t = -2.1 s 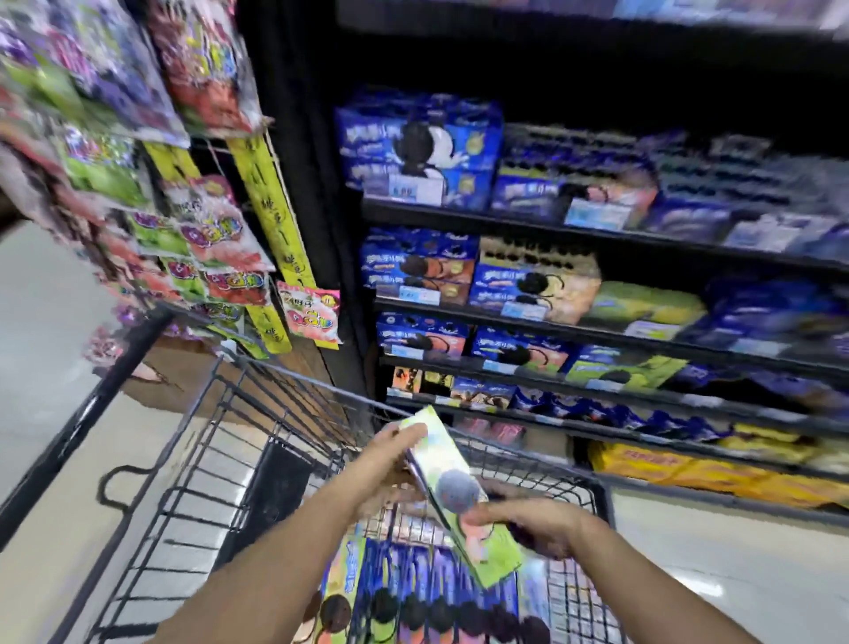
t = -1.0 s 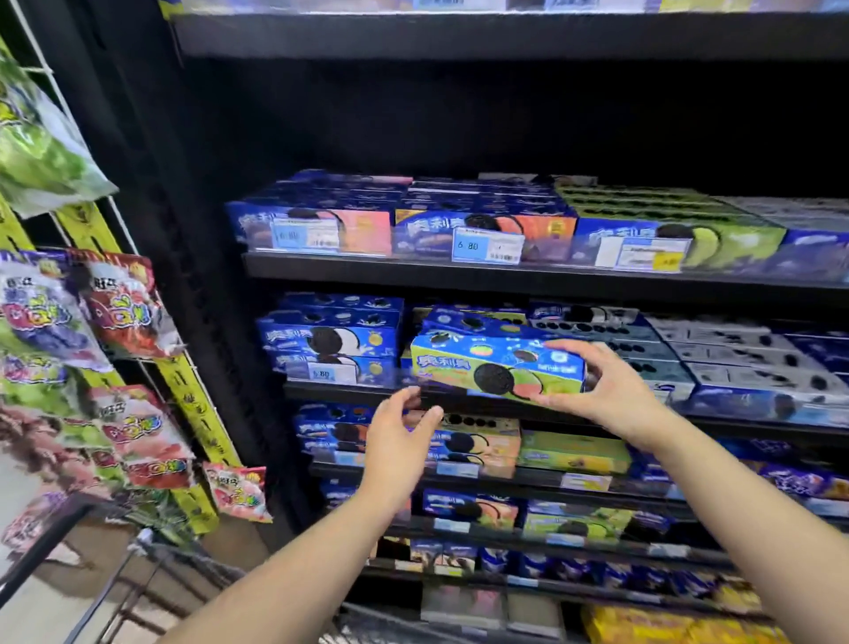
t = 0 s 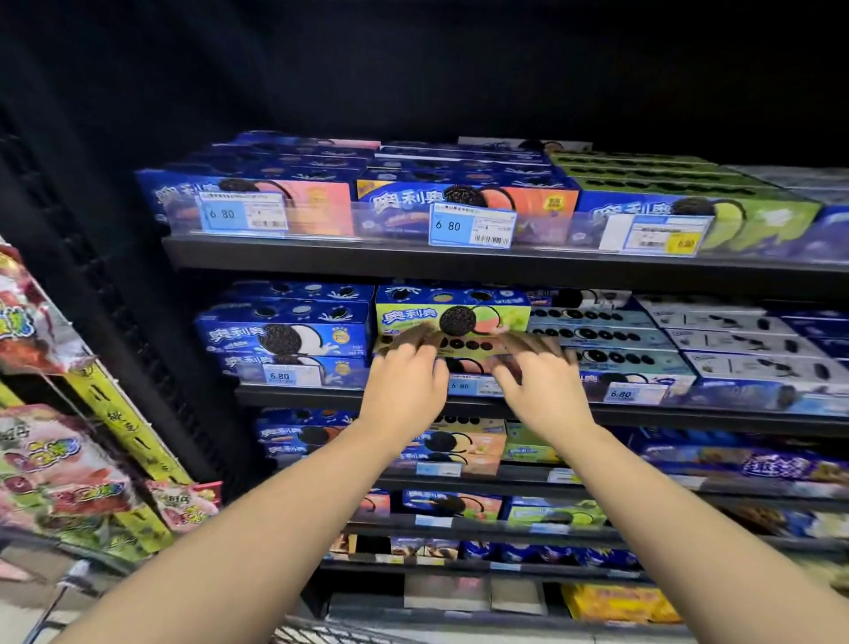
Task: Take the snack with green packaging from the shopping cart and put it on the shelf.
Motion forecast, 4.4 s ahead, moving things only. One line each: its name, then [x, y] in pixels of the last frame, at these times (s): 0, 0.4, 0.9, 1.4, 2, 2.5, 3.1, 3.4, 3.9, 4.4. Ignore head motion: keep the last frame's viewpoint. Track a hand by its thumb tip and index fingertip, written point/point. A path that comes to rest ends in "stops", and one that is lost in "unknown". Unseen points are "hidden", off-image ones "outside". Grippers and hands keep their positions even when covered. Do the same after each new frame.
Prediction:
green and blue Oreo box: outside outside outside outside outside outside outside [486, 550] [513, 365] [477, 341]
left hand: [435, 357]/[427, 369] [449, 364]/[440, 334] [313, 604]/[309, 600] outside outside outside [334, 626]/[328, 613] [418, 540]/[399, 493] [444, 372]/[431, 346] [424, 355]/[403, 332]
right hand: [496, 365]/[499, 349] [465, 358]/[488, 389] [368, 580]/[368, 551] outside outside outside outside [546, 614]/[543, 514] [571, 413]/[565, 336] [521, 358]/[543, 295]

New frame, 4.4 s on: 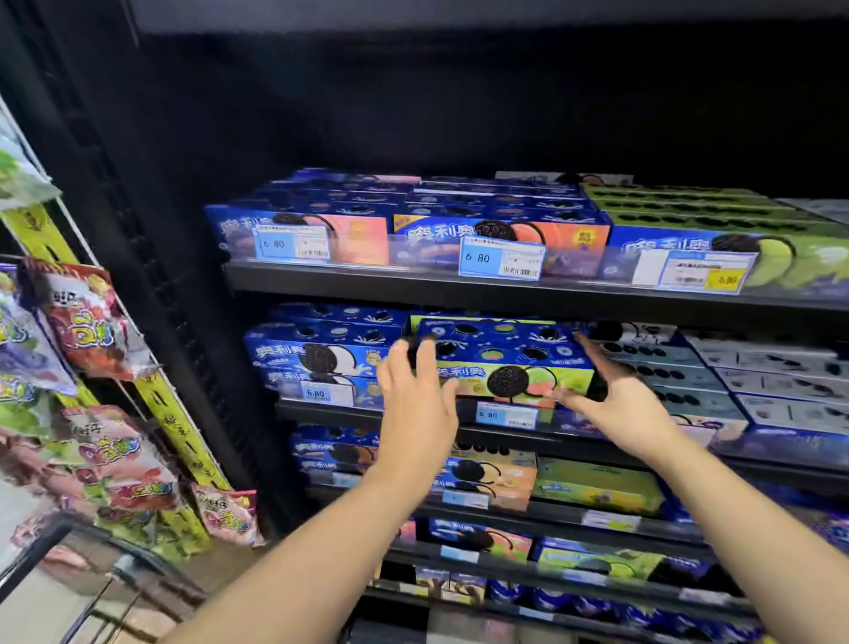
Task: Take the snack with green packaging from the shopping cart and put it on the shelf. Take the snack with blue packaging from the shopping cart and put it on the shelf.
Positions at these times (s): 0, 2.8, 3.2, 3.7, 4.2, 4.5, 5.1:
green and blue Oreo box: [504, 370] hidden hidden [480, 365] stops
blue Oreo box with pale teal top: hidden outside outside outside outside outside [844, 508]
left hand: [452, 382]/[432, 357] outside outside outside [410, 620]/outside [537, 607]/[524, 573] [658, 478]/[597, 450]
right hand: [551, 390]/[576, 327] outside outside outside outside outside outside

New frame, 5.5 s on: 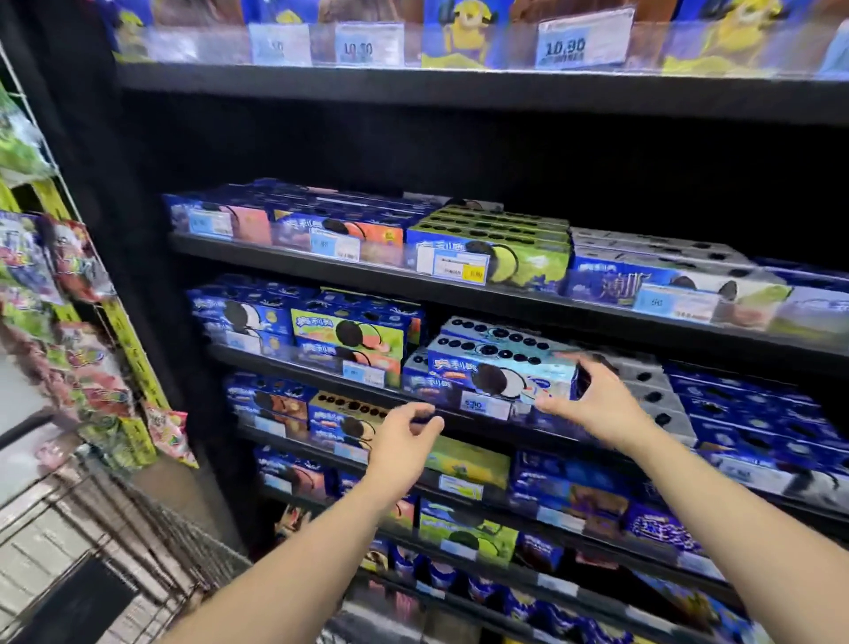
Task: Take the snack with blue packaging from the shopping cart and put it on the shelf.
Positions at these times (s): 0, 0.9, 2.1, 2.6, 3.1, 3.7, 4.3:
blue Oreo box with pale teal top: [494, 374] [470, 359] stops
left hand: [438, 417]/[434, 410] [436, 394]/[433, 367] [54, 639]/outside outside outside outside outside
right hand: [535, 405]/[548, 363] [514, 383]/[543, 342] outside/[182, 616] outside outside outside outside

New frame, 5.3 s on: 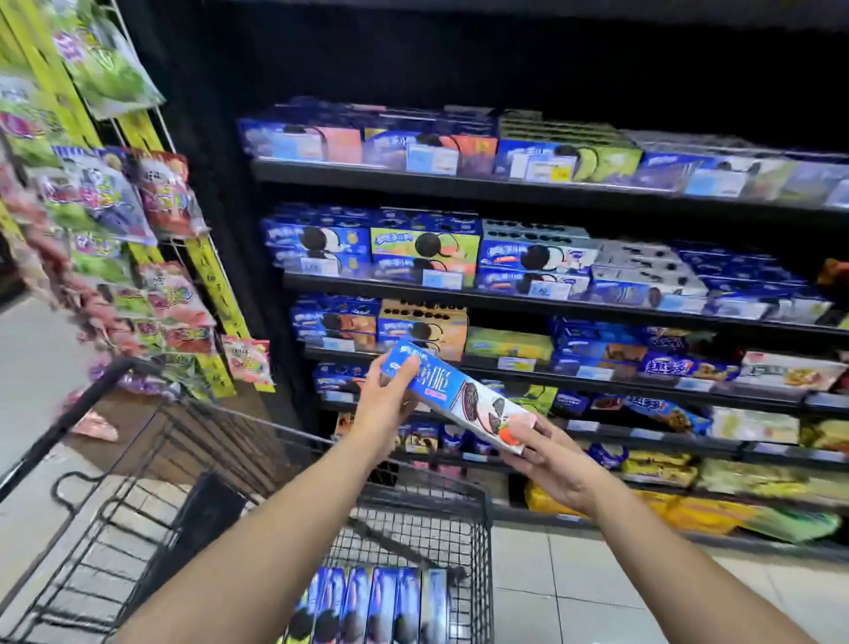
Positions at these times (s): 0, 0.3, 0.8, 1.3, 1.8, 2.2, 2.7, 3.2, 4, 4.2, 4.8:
blue and white Oreo Thins box: [459, 397] [528, 372] [661, 344] [713, 291] [681, 272] [658, 267] stops
left hand: [417, 362]/[410, 361] [480, 336]/[465, 328] [627, 346]/[601, 322] [675, 307]/[649, 269] [646, 280]/[627, 274] [634, 296]/[649, 250] [644, 309]/[635, 264] [541, 410]/[528, 406] [375, 629]/[385, 613] outside/[404, 584] outside/[404, 581]
right hand: [508, 435]/[500, 420] [588, 397]/[574, 389] [734, 356]/[698, 350] [780, 297]/[757, 280] [723, 284]/[722, 258] [700, 275]/[703, 247] [720, 297]/[715, 272] [599, 391]/[587, 389] [432, 593]/[439, 586] [431, 562]/[439, 557] [412, 547]/[419, 561]

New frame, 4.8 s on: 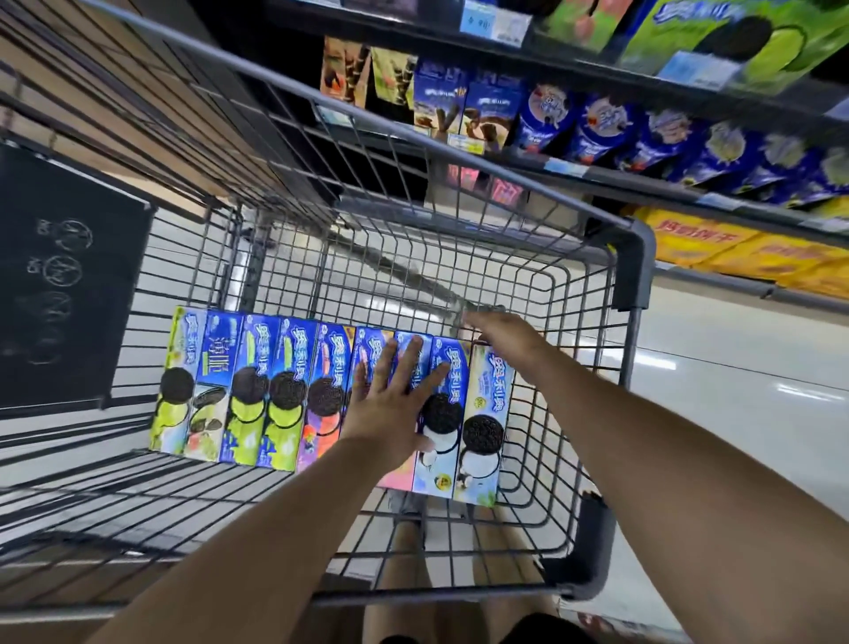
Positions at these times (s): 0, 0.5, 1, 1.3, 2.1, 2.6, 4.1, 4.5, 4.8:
light blue Oreo box: [484, 428] [474, 431] [520, 455] hidden hidden hidden hidden hidden hidden
left hand: [431, 438]/[442, 358] [379, 415]/[431, 363] [469, 242]/[439, 219] unknown
right hand: [456, 312]/[463, 325] [442, 401]/[495, 350] [445, 407]/[457, 357] unknown

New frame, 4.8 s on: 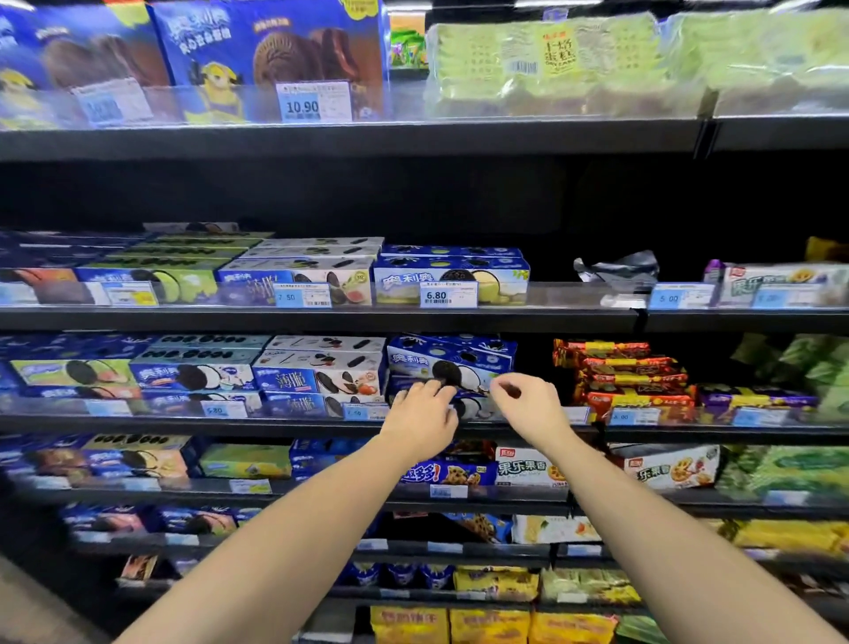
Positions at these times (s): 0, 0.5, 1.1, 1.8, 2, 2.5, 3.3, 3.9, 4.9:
left hand: [452, 406]/[452, 387] [455, 391]/[447, 394] [429, 428]/[428, 414] outside outside outside outside outside [39, 624]/[38, 634]
right hand: [494, 386]/[487, 388] [493, 383]/[484, 365] [468, 410]/[457, 398] outside outside outside outside outside outside

